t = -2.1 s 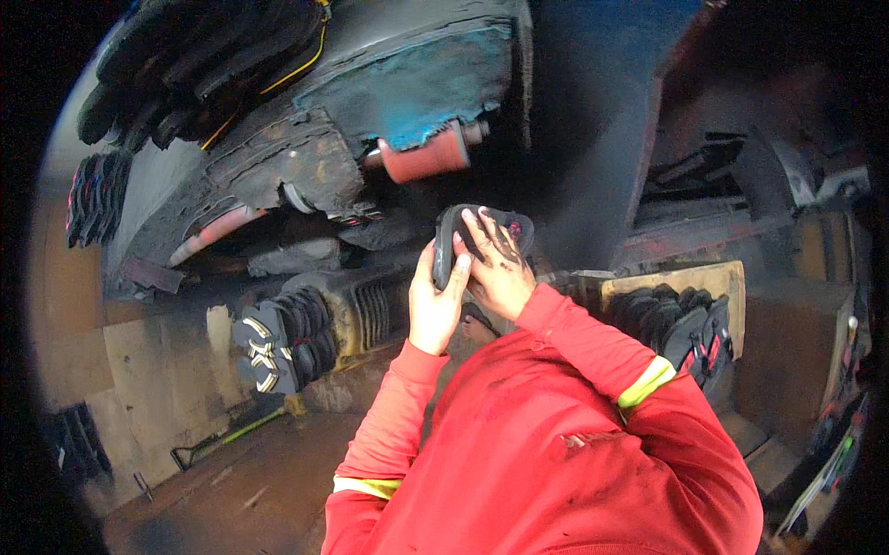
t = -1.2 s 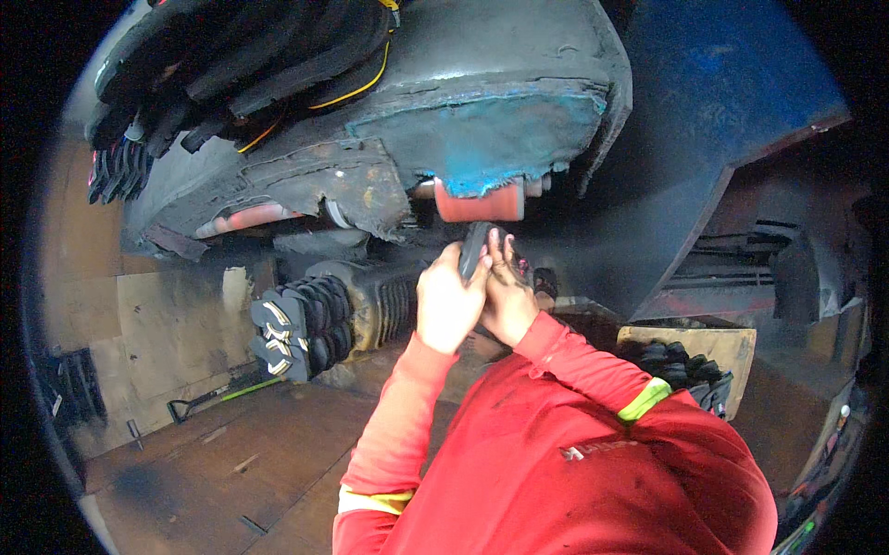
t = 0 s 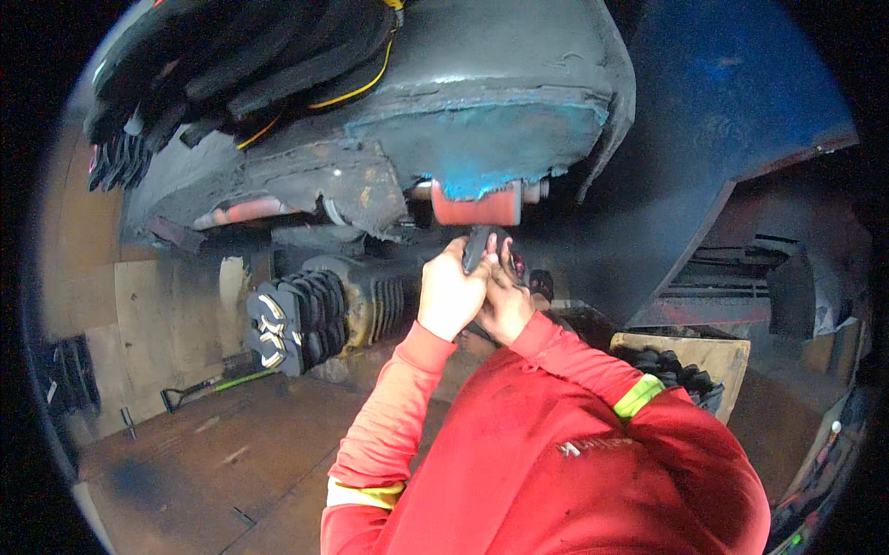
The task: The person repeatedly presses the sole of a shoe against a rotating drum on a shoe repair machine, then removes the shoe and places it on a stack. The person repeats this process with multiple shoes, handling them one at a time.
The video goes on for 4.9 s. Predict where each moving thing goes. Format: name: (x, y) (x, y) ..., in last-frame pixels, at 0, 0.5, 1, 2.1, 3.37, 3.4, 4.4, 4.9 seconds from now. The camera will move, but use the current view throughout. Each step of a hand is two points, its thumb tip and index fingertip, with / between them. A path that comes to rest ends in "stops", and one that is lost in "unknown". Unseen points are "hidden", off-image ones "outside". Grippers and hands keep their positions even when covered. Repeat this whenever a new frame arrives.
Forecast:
black flip-flop with pink strap: (479, 247) (475, 256) (482, 256) (462, 283) (484, 267) (485, 263) (465, 281) (488, 268)
left hand: (488, 257)/(469, 243) (488, 268)/(464, 251) (493, 268)/(465, 246) (466, 308)/(438, 277) (479, 290)/(466, 242) (480, 286)/(469, 240) (476, 320)/(449, 259) (494, 300)/(482, 241)
right hand: (475, 297)/(469, 266) (471, 298)/(467, 265) (479, 298)/(473, 262) (485, 327)/(484, 276) (508, 243)/(483, 248) (509, 243)/(484, 249) (490, 244)/(473, 243) (515, 242)/(492, 245)

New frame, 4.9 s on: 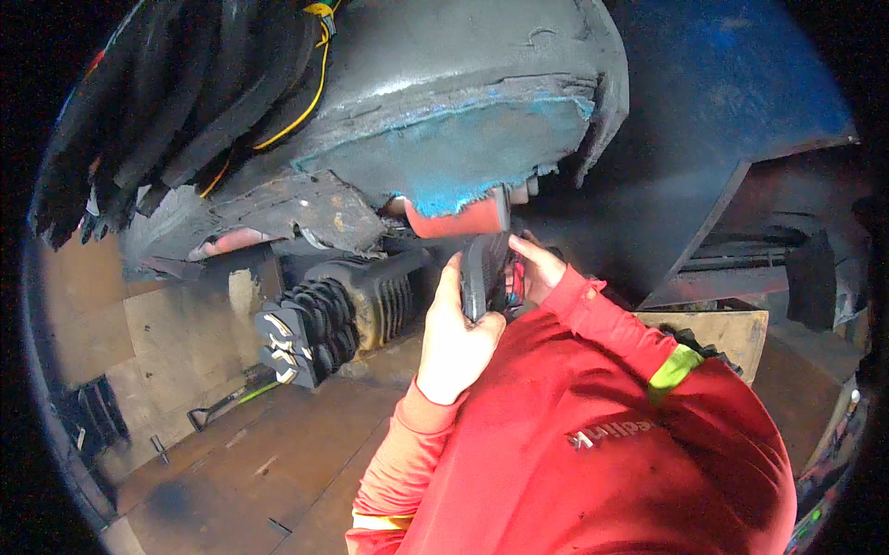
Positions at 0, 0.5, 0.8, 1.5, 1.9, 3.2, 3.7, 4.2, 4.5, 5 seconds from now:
black flip-flop with pink strap: (483, 273) (490, 267) (458, 293) (471, 289) (467, 292) (476, 302) (475, 294) (492, 296) (479, 265) (491, 252)
left hand: (489, 314)/(471, 250) (486, 307)/(474, 246) (478, 349)/(441, 279) (478, 335)/(454, 273) (474, 352)/(444, 285) (473, 386)/(442, 318) (497, 307)/(470, 254) (508, 263)/(505, 230) (501, 273)/(473, 236) (504, 260)/(477, 224)
right hand: (511, 239)/(487, 243) (516, 234)/(496, 239) (489, 246)/(483, 218) (502, 242)/(484, 232) (495, 245)/(474, 244) (503, 268)/(500, 218) (488, 351)/(498, 239) (496, 296)/(482, 231) (486, 324)/(495, 229) (499, 295)/(494, 224)

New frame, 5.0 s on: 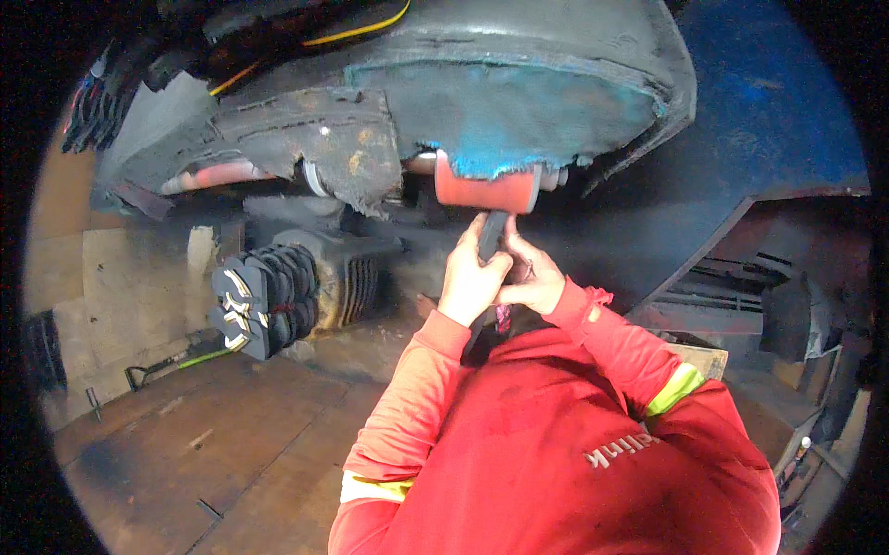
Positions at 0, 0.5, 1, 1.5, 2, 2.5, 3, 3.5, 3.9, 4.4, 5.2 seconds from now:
left hand: (503, 250)/(479, 211) (498, 233)/(473, 250) (513, 224)/(487, 230) (505, 251)/(490, 231) (495, 236)/(465, 248) (504, 237)/(478, 246) (507, 252)/(490, 235) (504, 240)/(474, 243) (509, 230)/(482, 242) (506, 242)/(487, 233) (513, 240)/(488, 238)
right hand: (492, 284)/(497, 213) (478, 314)/(468, 256) (502, 295)/(492, 230) (496, 288)/(496, 240) (470, 318)/(478, 242) (486, 315)/(489, 254) (506, 282)/(506, 241) (469, 295)/(477, 246) (487, 296)/(493, 236) (497, 276)/(496, 243) (504, 279)/(499, 247)

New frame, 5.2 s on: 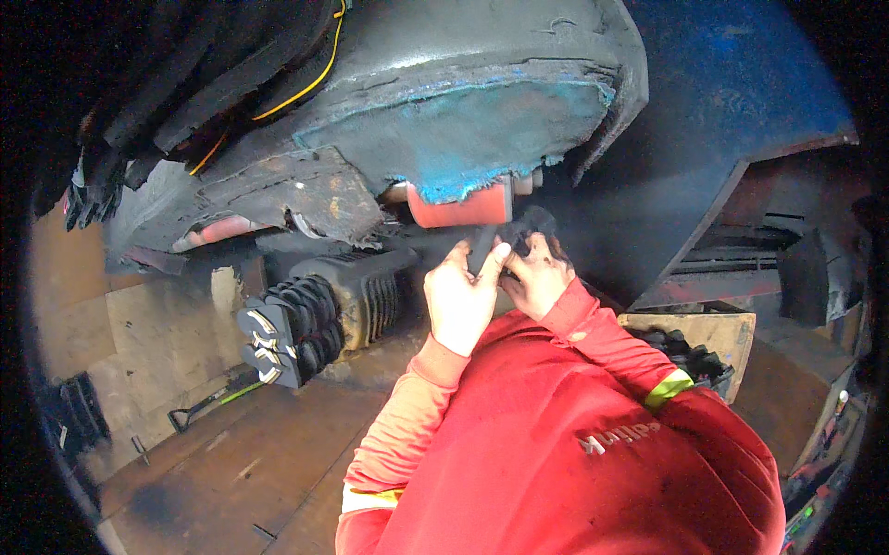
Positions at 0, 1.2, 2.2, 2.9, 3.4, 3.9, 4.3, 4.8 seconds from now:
black flip-flop with pink strap: (500, 239) (490, 267) (487, 251) (474, 258) (462, 267) (481, 249) (468, 255) (475, 255)
left hand: (503, 248)/(481, 248) (474, 300)/(449, 275) (481, 261)/(465, 255) (463, 268)/(449, 259) (455, 295)/(433, 269) (479, 249)/(460, 245) (470, 259)/(449, 253) (470, 261)/(452, 256)
right hand: (508, 283)/(498, 252) (544, 228)/(515, 234) (515, 230)/(497, 231) (507, 231)/(489, 231) (497, 247)/(538, 212) (509, 221)/(494, 221) (499, 229)/(477, 233) (503, 231)/(486, 229)

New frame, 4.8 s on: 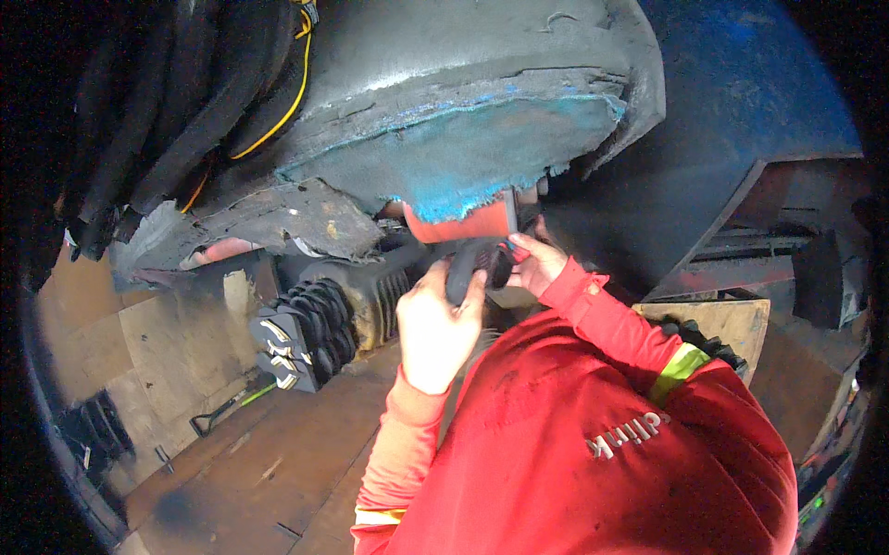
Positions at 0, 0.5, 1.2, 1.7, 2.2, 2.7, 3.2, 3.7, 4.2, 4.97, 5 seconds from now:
black flip-flop with pink strap: (482, 261) (482, 261) (499, 273) (473, 281) (471, 263) (470, 275) (470, 285) (464, 323) (482, 315) (493, 333) (492, 334)
left hand: (475, 273)/(457, 267) (480, 274)/(464, 271) (468, 337)/(445, 306) (470, 330)/(441, 301) (463, 290)/(443, 289) (465, 322)/(447, 317) (467, 331)/(450, 326) (456, 398)/(440, 387) (476, 393)/(458, 368) (489, 413)/(470, 383) (490, 418)/(471, 388)
right hand: (510, 232)/(493, 229) (516, 235)/(497, 233) (515, 268)/(571, 212) (494, 256)/(513, 210) (495, 232)/(493, 213) (499, 243)/(480, 229) (499, 247)/(481, 234) (489, 275)/(484, 247) (507, 265)/(496, 226) (512, 266)/(487, 246) (512, 270)/(486, 248)

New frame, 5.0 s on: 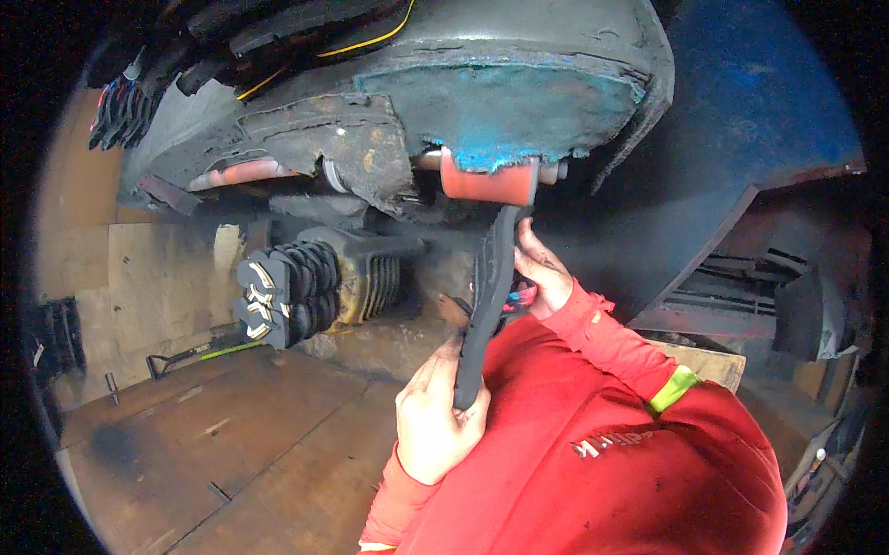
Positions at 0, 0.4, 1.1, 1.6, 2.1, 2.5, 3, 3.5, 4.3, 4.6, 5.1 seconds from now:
black flip-flop with pink strap: (489, 298) (485, 296) (480, 295) (483, 235) (505, 233) (492, 239) (497, 241) (494, 233) (487, 234) (507, 287) (491, 236)
left hand: (471, 380)/(460, 342) (474, 382)/(460, 343) (472, 386)/(460, 361) (495, 233)/(471, 239) (515, 225)/(491, 236) (501, 238)/(487, 240) (506, 247)/(484, 226) (508, 228)/(479, 235) (500, 232)/(489, 219) (518, 213)/(504, 206) (506, 232)/(480, 216)
right hand: (517, 247)/(496, 225) (509, 244)/(499, 212) (499, 281)/(522, 215) (475, 313)/(477, 235) (504, 291)/(496, 228) (494, 309)/(485, 242) (500, 298)/(501, 224) (493, 307)/(483, 246) (484, 309)/(478, 239) (510, 277)/(500, 217) (484, 300)/(483, 251)

